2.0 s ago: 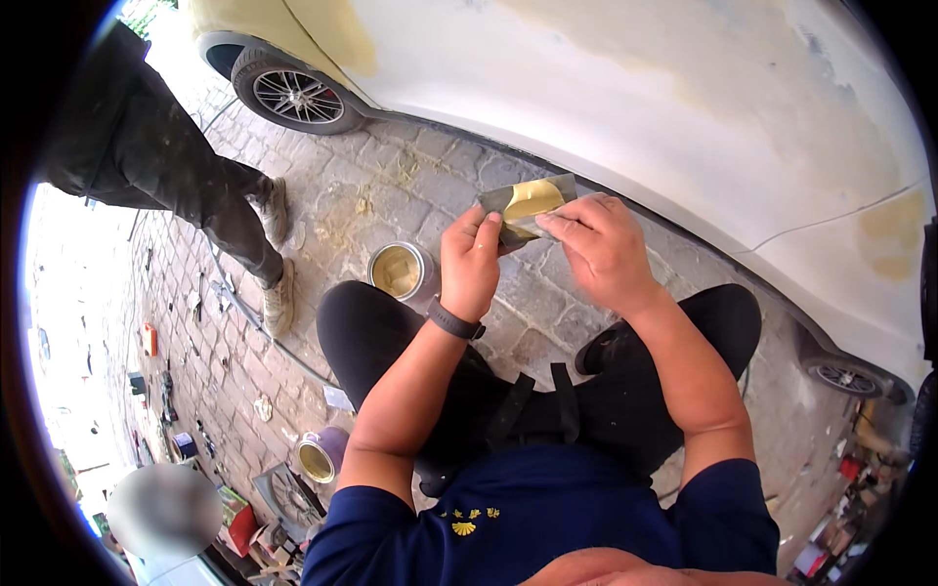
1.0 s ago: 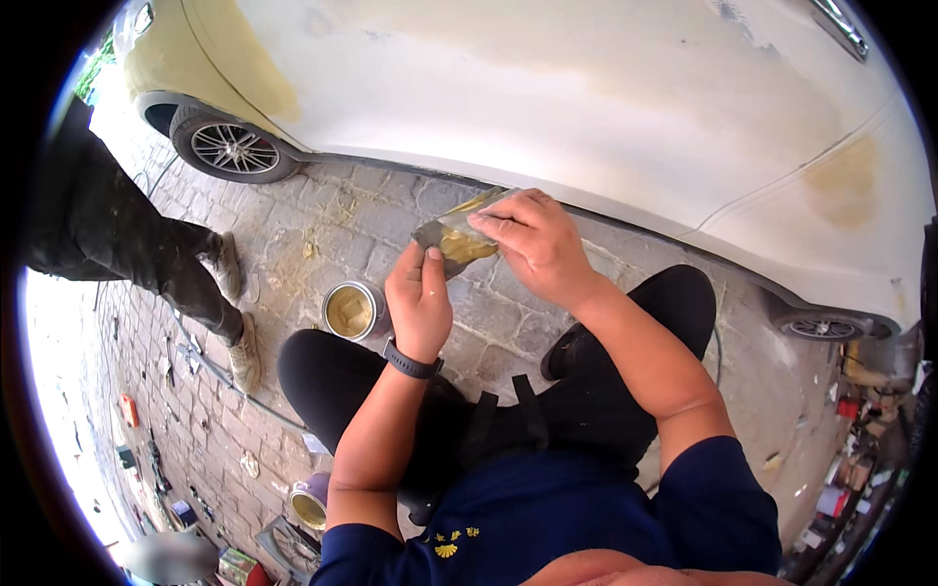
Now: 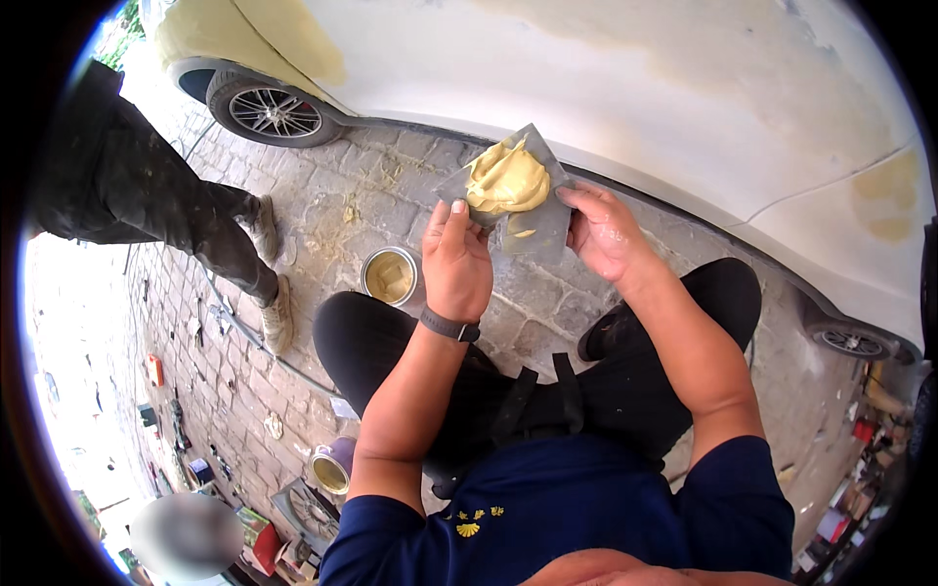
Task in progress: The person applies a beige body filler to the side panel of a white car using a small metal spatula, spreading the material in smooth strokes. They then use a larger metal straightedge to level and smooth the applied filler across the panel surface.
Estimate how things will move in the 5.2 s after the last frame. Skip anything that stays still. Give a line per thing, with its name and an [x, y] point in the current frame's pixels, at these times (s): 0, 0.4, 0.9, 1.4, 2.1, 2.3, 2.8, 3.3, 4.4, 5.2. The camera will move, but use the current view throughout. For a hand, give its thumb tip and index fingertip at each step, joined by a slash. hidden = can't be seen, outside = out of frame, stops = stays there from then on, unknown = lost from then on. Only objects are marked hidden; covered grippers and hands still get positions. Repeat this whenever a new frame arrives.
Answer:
narrow metal putty spatula: [503, 180] [537, 177] [540, 217] [494, 193] [519, 208] [561, 233] [522, 228] [512, 208] [484, 188] [503, 192]
wide metal filler spreader: [536, 229] [559, 202] [609, 172] [589, 202] [559, 199] [598, 152] [565, 199] [555, 209] [596, 172] [530, 209]
left hand: [462, 203]/[467, 195] [504, 224]/[519, 190] [499, 212]/[512, 211] [449, 201]/[463, 189] [522, 236]/[515, 242] [529, 241]/[513, 255] [473, 207]/[494, 212] [507, 221]/[509, 227] [441, 200]/[460, 201] [469, 204]/[488, 202]
right hand: [561, 187]/[546, 186] [578, 175]/[567, 176] [617, 179]/[608, 152] [603, 193]/[596, 192] [573, 172]/[560, 171] [626, 152]/[608, 141] [584, 205]/[579, 198] [571, 188]/[559, 187] [602, 180]/[598, 163] [556, 230]/[531, 217]

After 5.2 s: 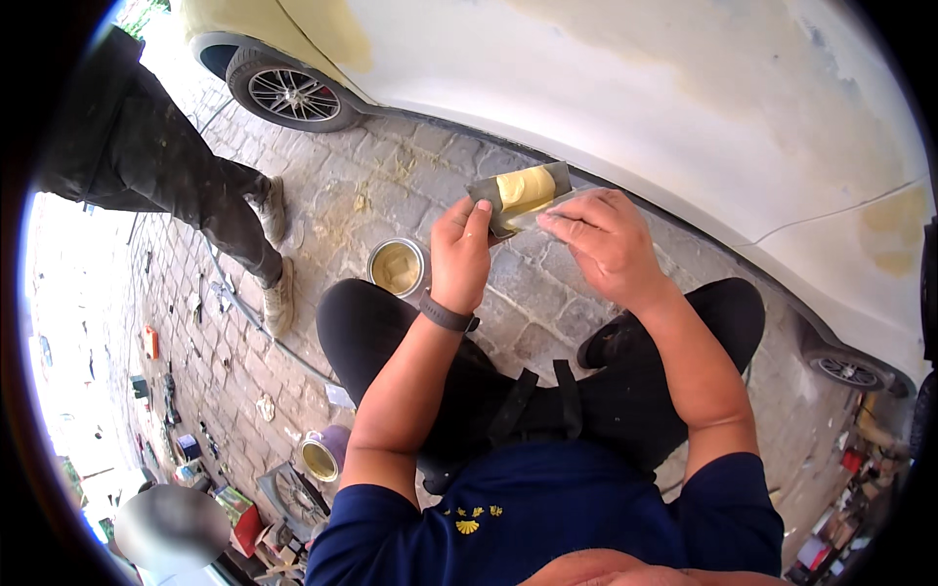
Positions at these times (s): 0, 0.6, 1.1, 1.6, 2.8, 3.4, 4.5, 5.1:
narrow metal putty spatula: [519, 193] [526, 208] [528, 213] [530, 214] [560, 182] [565, 238] [574, 244] [518, 201]
wide metal filler spreader: [545, 212] [548, 205] [554, 191] [551, 193] [584, 196] [603, 203] [605, 175] [608, 216]
left hand: [484, 203]/[503, 202] [499, 211]/[504, 234] [500, 214]/[497, 237] [506, 215]/[509, 229] [530, 228]/[550, 194] [519, 218]/[534, 219] [542, 250]/[534, 258] [472, 200]/[491, 202]
right hand: [569, 235]/[546, 221] [569, 225]/[550, 209] [571, 219]/[551, 199] [571, 216]/[551, 199] [611, 179]/[600, 183] [613, 215]/[594, 193] [629, 173]/[612, 163] [626, 196]/[619, 196]

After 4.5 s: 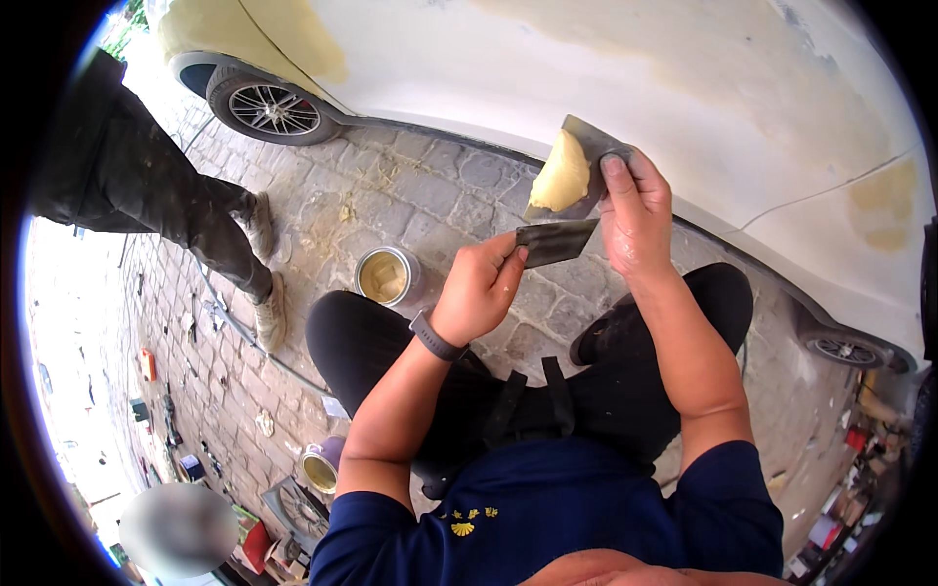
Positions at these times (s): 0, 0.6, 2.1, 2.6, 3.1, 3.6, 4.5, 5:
narrow metal putty spatula: [555, 242] [497, 203] [488, 197] [491, 200] [506, 204] [510, 218] [528, 226] [524, 172]
wide metal filler spreader: [582, 170] [588, 211] [531, 206] [514, 221] [545, 188] [528, 202] [557, 198] [553, 227]
left hand: [523, 249]/[516, 258] [451, 205]/[470, 205] [449, 204]/[469, 205] [460, 212]/[477, 213] [473, 210]/[490, 212] [479, 217]/[483, 240] [482, 213]/[493, 224] [476, 197]/[488, 188]
right hand: [605, 167]/[588, 158] [605, 190]/[598, 190] [553, 230]/[534, 209] [542, 243]/[515, 228] [556, 220]/[535, 203] [556, 216]/[533, 199] [570, 212]/[548, 193] [585, 182]/[566, 171]

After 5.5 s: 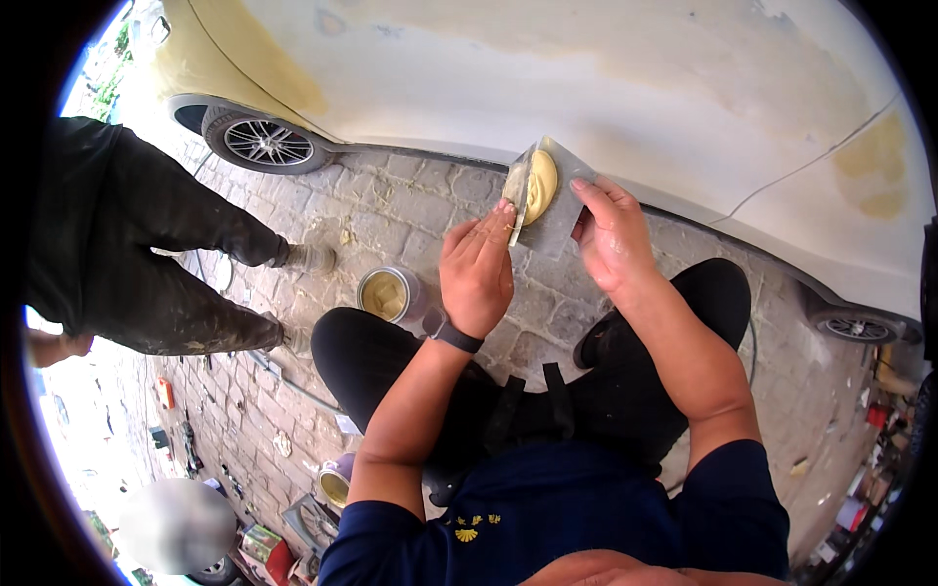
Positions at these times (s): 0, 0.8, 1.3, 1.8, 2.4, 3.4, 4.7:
narrow metal putty spatula: [519, 190] [500, 233] [554, 264] [491, 214] [500, 226] [465, 205] [481, 199]
wide metal filler spreader: [557, 198] [544, 208] [627, 199] [577, 195] [536, 216] [567, 198] [638, 154]
left hand: [492, 241]/[510, 208] [449, 227]/[469, 217] [508, 253]/[524, 248] [452, 230]/[467, 219] [500, 251]/[493, 269] [426, 220]/[444, 212] [435, 219]/[446, 207]
right hand: [576, 179]/[578, 190] [565, 218]/[542, 204] [633, 164]/[624, 178] [598, 169]/[590, 171] [546, 183]/[546, 199] [578, 197]/[568, 178] [672, 142]/[652, 126]

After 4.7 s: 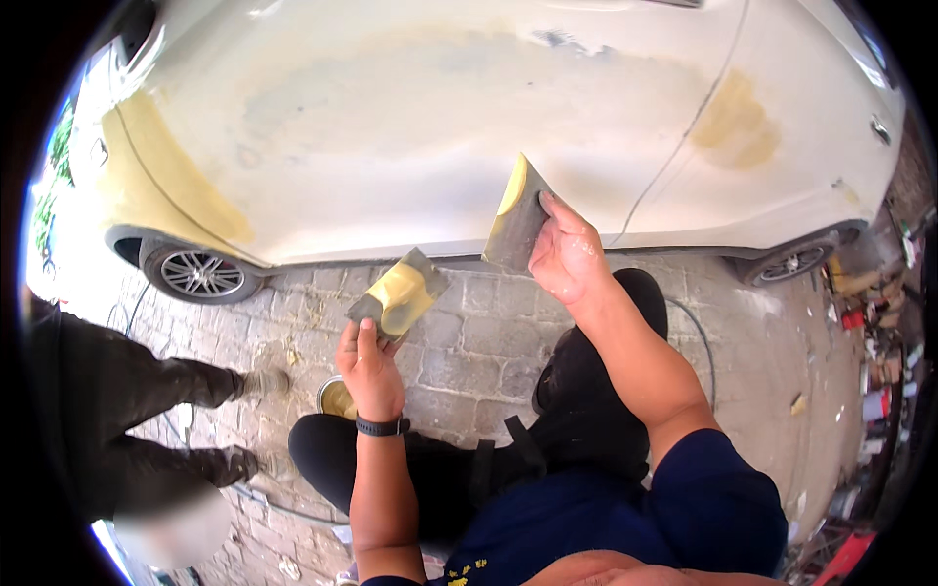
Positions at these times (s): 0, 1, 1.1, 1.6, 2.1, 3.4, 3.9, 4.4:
narrow metal putty spatula: [400, 294] [358, 298] [351, 294] [324, 292] [317, 303] [279, 307] [276, 307] [270, 320]
wide metal filler spreader: [517, 215] [198, 86] [200, 85] [241, 88] [289, 147] [271, 205] [215, 77] [279, 166]
left hand: [366, 321]/[373, 308] [343, 318]/[362, 326] [337, 317]/[355, 324] [313, 317]/[330, 316] [306, 325]/[323, 324] [271, 334]/[280, 321] [269, 337]/[283, 329] [263, 347]/[275, 334]
right hand: [542, 195]/[523, 187] [206, 94]/[203, 89] [206, 93]/[205, 87] [249, 105]/[227, 100] [292, 172]/[271, 163] [297, 209]/[270, 208] [215, 94]/[217, 89] [285, 194]/[270, 181]

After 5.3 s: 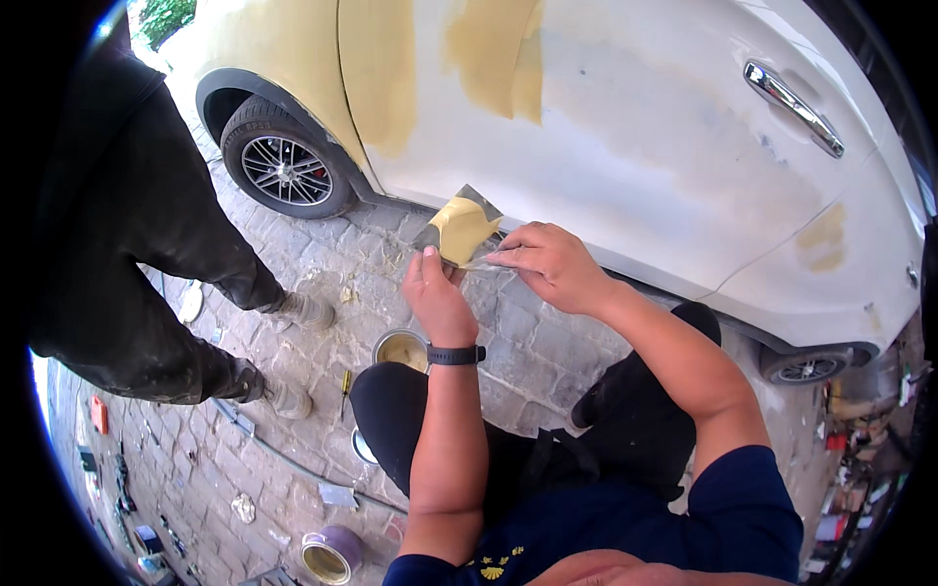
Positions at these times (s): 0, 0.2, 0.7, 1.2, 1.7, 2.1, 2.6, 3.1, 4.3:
wide metal filler spreader: [484, 261] [561, 123] outside [527, 126] [506, 202] [520, 254] [628, 17] [577, 122] [648, 117]
left hand: [423, 249]/[441, 242] [417, 246]/[434, 242] [433, 245]/[452, 242] [418, 252]/[437, 251] [434, 248]/[450, 262] [426, 244]/[442, 239] [441, 244]/[457, 239] [434, 249]/[449, 240] [439, 250]/[457, 249]
right hand: [523, 261]/[494, 250] [584, 144]/[563, 126] [558, 10]/[555, 5] [518, 154]/[506, 132] [526, 224]/[508, 204] [557, 248]/[532, 236] [634, 18]/[630, 11] [564, 145]/[551, 125] [633, 134]/[624, 112]

